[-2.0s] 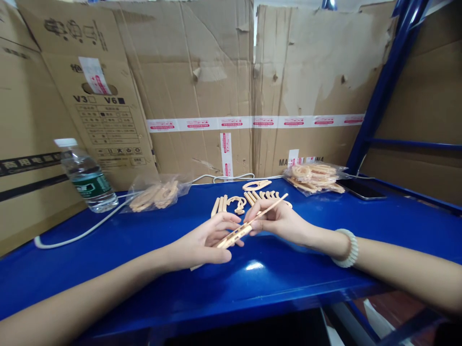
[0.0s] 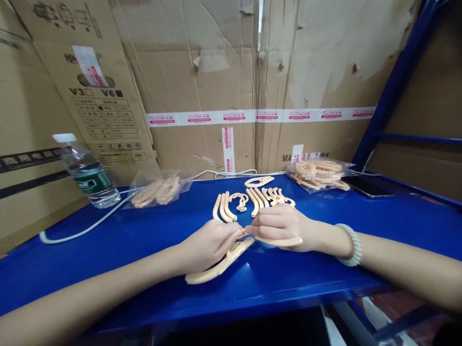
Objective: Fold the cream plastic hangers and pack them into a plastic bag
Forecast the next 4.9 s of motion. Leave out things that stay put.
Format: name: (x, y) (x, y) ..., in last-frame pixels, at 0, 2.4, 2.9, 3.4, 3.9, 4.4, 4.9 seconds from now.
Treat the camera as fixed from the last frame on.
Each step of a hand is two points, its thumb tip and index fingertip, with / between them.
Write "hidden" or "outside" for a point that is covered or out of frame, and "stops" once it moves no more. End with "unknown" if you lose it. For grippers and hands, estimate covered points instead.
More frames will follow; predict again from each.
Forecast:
cream plastic folding hanger: (232, 253) (221, 240) (222, 239) (227, 232) (225, 230) (225, 221) (226, 232)
left hand: (243, 232)/(232, 249) (233, 209)/(236, 214) (230, 207)/(235, 212) (226, 201)/(234, 202) (238, 216)/(243, 212) (233, 210)/(232, 223) (230, 213)/(229, 232)

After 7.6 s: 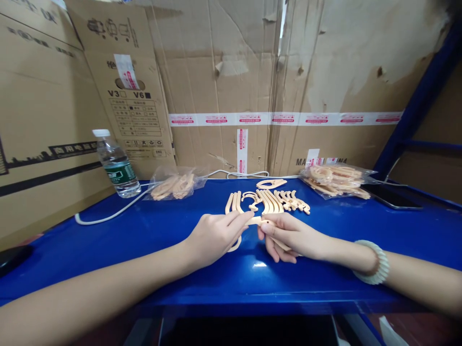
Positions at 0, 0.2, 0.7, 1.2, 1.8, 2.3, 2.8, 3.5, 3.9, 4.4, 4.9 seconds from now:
cream plastic folding hanger: (245, 225) (247, 229) (247, 229) (248, 228) (230, 235) (228, 233) (229, 233) (243, 227) (250, 232) (249, 240) (234, 232)
left hand: (245, 227)/(251, 218) (248, 230)/(243, 232) (251, 231)/(235, 237) (252, 231)/(236, 237) (242, 212)/(245, 224) (238, 208)/(244, 214) (240, 209)/(244, 214) (244, 210)/(243, 211) (245, 229)/(258, 214) (256, 249)/(256, 251) (252, 250)/(250, 261)
right hand: (259, 223)/(261, 238) (256, 229)/(262, 245) (255, 233)/(269, 248) (261, 229)/(272, 246) (289, 182)/(285, 194) (293, 195)/(279, 202) (301, 201)/(285, 206) (260, 256)/(254, 243) (261, 257)/(267, 243) (259, 264)/(265, 248) (258, 266)/(268, 255)

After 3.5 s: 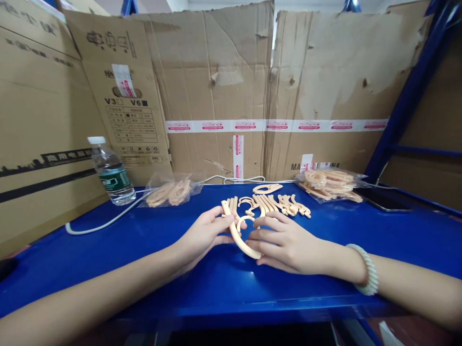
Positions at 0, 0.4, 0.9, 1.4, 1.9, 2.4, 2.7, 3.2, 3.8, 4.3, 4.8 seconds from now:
cream plastic folding hanger: (240, 234) (245, 240) (243, 249) (227, 242) (221, 214) (226, 215) (217, 197) stops
left hand: (240, 216)/(239, 217) (241, 236)/(254, 220) (252, 256)/(253, 257) (249, 257)/(247, 268) (224, 219)/(225, 222) (235, 229)/(240, 217) (243, 241)/(248, 223) (244, 250)/(245, 221) (241, 248)/(246, 218) (242, 229)/(243, 205) (257, 220)/(262, 210)
right hand: (257, 263)/(251, 250) (257, 264)/(264, 249) (256, 272)/(262, 255) (254, 273)/(265, 262) (262, 220)/(265, 223) (261, 217)/(263, 218) (256, 212)/(254, 209) (255, 207)/(249, 199) (292, 210)/(284, 209) (285, 203)/(278, 198) (264, 223)/(259, 214)

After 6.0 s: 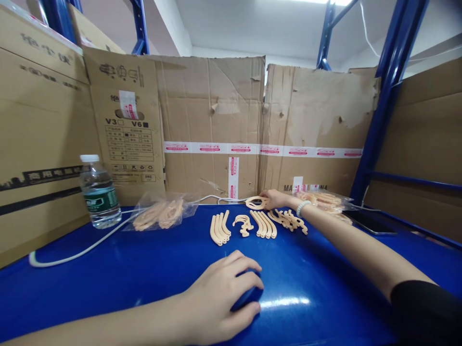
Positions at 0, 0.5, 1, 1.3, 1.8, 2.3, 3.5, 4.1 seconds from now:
cream plastic folding hanger: (258, 203) (261, 217) (250, 243) (240, 233) (249, 246) (236, 289) (229, 291) (234, 269)
left hand: (257, 308)/(267, 296) (244, 258)/(242, 246) (239, 244)/(238, 252) (227, 226)/(228, 233) (241, 244)/(239, 258) (253, 269)/(248, 266) (248, 258)/(245, 276) (239, 240)/(242, 237)
right hand: (260, 205)/(259, 201) (270, 208)/(266, 198) (260, 246)/(259, 238) (267, 225)/(272, 232) (267, 231)/(269, 229) (260, 261)/(256, 263) (275, 231)/(269, 238) (294, 215)/(288, 210)

